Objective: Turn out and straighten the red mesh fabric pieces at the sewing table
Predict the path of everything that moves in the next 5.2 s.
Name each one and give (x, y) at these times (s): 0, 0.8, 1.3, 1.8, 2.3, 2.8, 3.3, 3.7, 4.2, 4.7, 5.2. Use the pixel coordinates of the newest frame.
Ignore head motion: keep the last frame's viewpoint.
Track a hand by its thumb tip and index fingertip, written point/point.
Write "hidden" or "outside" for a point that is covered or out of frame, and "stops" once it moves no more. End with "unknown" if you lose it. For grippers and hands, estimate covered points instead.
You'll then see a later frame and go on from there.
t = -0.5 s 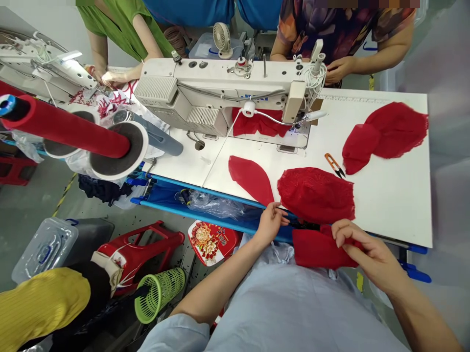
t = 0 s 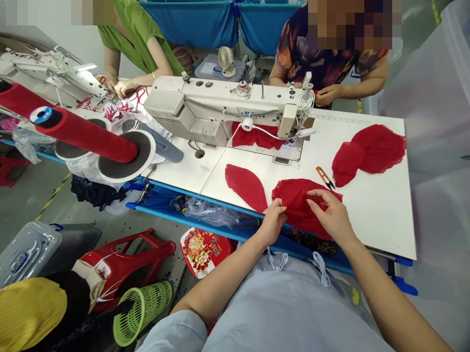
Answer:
red mesh fabric piece: (308, 212) (306, 216) (296, 227) (301, 226) (302, 228) (300, 223) (288, 223) (286, 219) (281, 220) (279, 223) (277, 223)
left hand: (286, 208)/(284, 207) (294, 189)/(295, 198) (289, 185)/(288, 192) (270, 184)/(296, 200) (292, 206)/(295, 211) (278, 199)/(285, 196) (262, 191)/(273, 192) (268, 199)/(273, 196) (256, 191)/(265, 191) (266, 193)/(264, 190) (265, 193)/(262, 191)
right hand: (310, 200)/(308, 196) (305, 212)/(314, 226) (293, 217)/(302, 232) (306, 211)/(316, 227) (304, 213)/(303, 213) (299, 216)/(292, 212) (294, 207)/(284, 208) (290, 206)/(286, 199) (286, 204)/(285, 213) (284, 205)/(278, 202) (282, 204)/(277, 211)

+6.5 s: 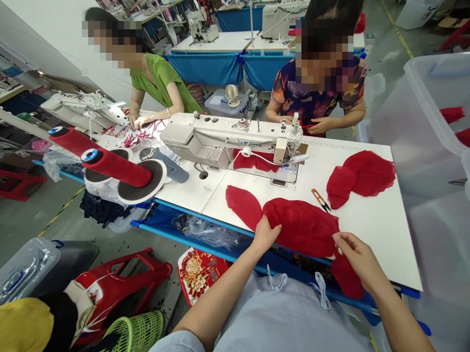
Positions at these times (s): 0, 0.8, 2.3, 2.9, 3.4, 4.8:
red mesh fabric piece: (308, 233) (264, 235) (258, 248) (261, 246) (270, 251) (258, 237)
right hand: (330, 233)/(332, 236) (284, 235)/(281, 221) (280, 236)/(267, 235) (275, 223)/(277, 225) (271, 216)/(278, 223) (264, 220)/(263, 218)

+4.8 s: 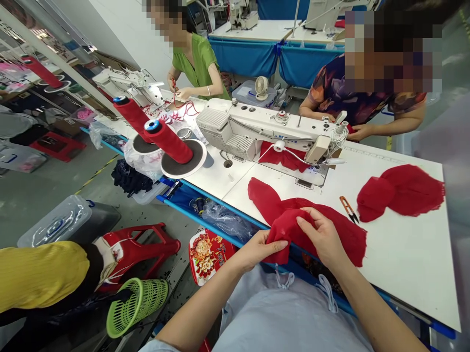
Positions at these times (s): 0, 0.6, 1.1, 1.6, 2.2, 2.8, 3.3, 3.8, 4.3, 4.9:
red mesh fabric piece: (288, 232) (288, 236) (274, 236) (288, 241) (293, 247) (280, 242) (274, 236) (270, 235) (263, 244) (269, 231)
left hand: (290, 243)/(288, 248) (287, 257)/(286, 259) (276, 219)/(280, 222) (274, 217)/(282, 218) (276, 217)/(283, 219) (264, 215)/(272, 218) (255, 205)/(259, 205) (252, 202)/(257, 201) (256, 202)/(260, 199) (248, 196)/(249, 199)
right hand: (298, 215)/(294, 214) (299, 219)/(296, 219) (301, 226)/(296, 230) (315, 240)/(295, 227) (296, 252)/(290, 235) (277, 246)/(272, 232) (286, 246)/(275, 240) (275, 249)/(287, 270) (261, 283)/(278, 308) (286, 242)/(288, 260)

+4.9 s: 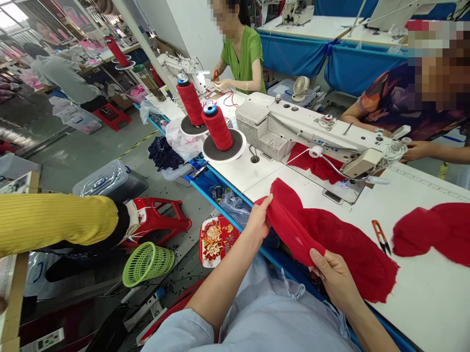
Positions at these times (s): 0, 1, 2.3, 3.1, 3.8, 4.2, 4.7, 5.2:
red mesh fabric piece: (292, 234) (304, 249) (302, 240) (291, 240) (287, 243) (340, 278) hidden hidden
left hand: (275, 194)/(275, 197) (291, 227)/(300, 234) (286, 212)/(295, 217) (282, 208)/(288, 214) (296, 217)/(299, 224) (354, 270)/(348, 279) (385, 282)/(379, 279) (356, 259)/(349, 259)
right hand: (311, 250)/(308, 268) (342, 233)/(326, 229) (319, 242)/(323, 225) (311, 242)/(313, 225) (304, 238)/(302, 244) (340, 264)/(337, 249) unknown

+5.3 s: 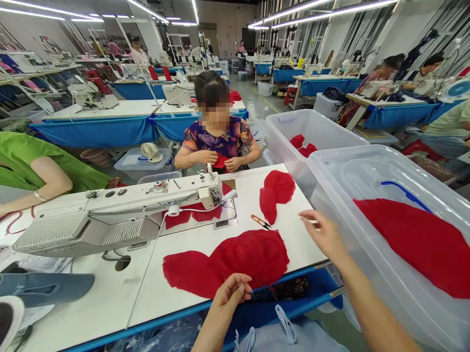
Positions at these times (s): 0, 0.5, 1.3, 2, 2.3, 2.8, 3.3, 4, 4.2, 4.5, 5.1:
red mesh fabric piece: (268, 204) (277, 199) (235, 291) (235, 325) (236, 315) (235, 311) (219, 309) (218, 311) (217, 314) (215, 314) (204, 316)
left hand: (246, 283)/(250, 282) (224, 307)/(229, 303) (214, 284)/(230, 275) (216, 349)/(223, 320) (220, 329)/(227, 311) (215, 326)/(229, 309) (181, 311)/(190, 297) (183, 319)/(190, 306) (177, 328)/(185, 311) (174, 333)/(185, 313) (175, 318)/(190, 302)
right hand: (306, 220)/(306, 216) (277, 193)/(275, 194) (259, 261)/(254, 267) (232, 299)/(226, 291) (232, 289)/(229, 282) (229, 283)/(229, 276) (251, 264)/(232, 284) (238, 286)/(232, 278) (239, 283)/(234, 277) (239, 281)/(235, 273) (223, 299)/(216, 290)

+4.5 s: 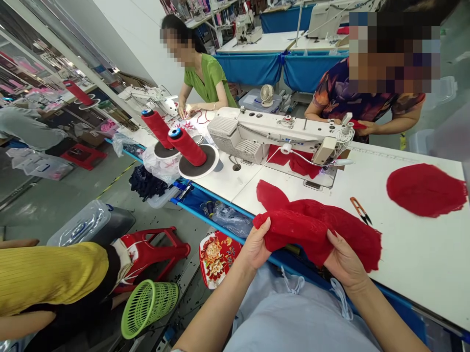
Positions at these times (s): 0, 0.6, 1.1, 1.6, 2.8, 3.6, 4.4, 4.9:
red mesh fabric piece: (295, 233) (285, 227) (280, 229) (278, 228) (275, 229) (277, 227) (266, 231) (255, 232)
left hand: (270, 218)/(276, 215) (266, 212)/(276, 212) (266, 215)/(273, 212) (267, 211)/(274, 209) (263, 211)/(268, 210) (264, 205)/(267, 204) (252, 214)/(254, 214) (256, 223)/(256, 223)
right hand: (327, 230)/(322, 223) (313, 229)/(302, 220) (305, 232)/(300, 220) (296, 233)/(299, 246) (285, 236)/(298, 249) (295, 233)/(308, 248) (292, 229)/(289, 231) (278, 232)/(277, 230)

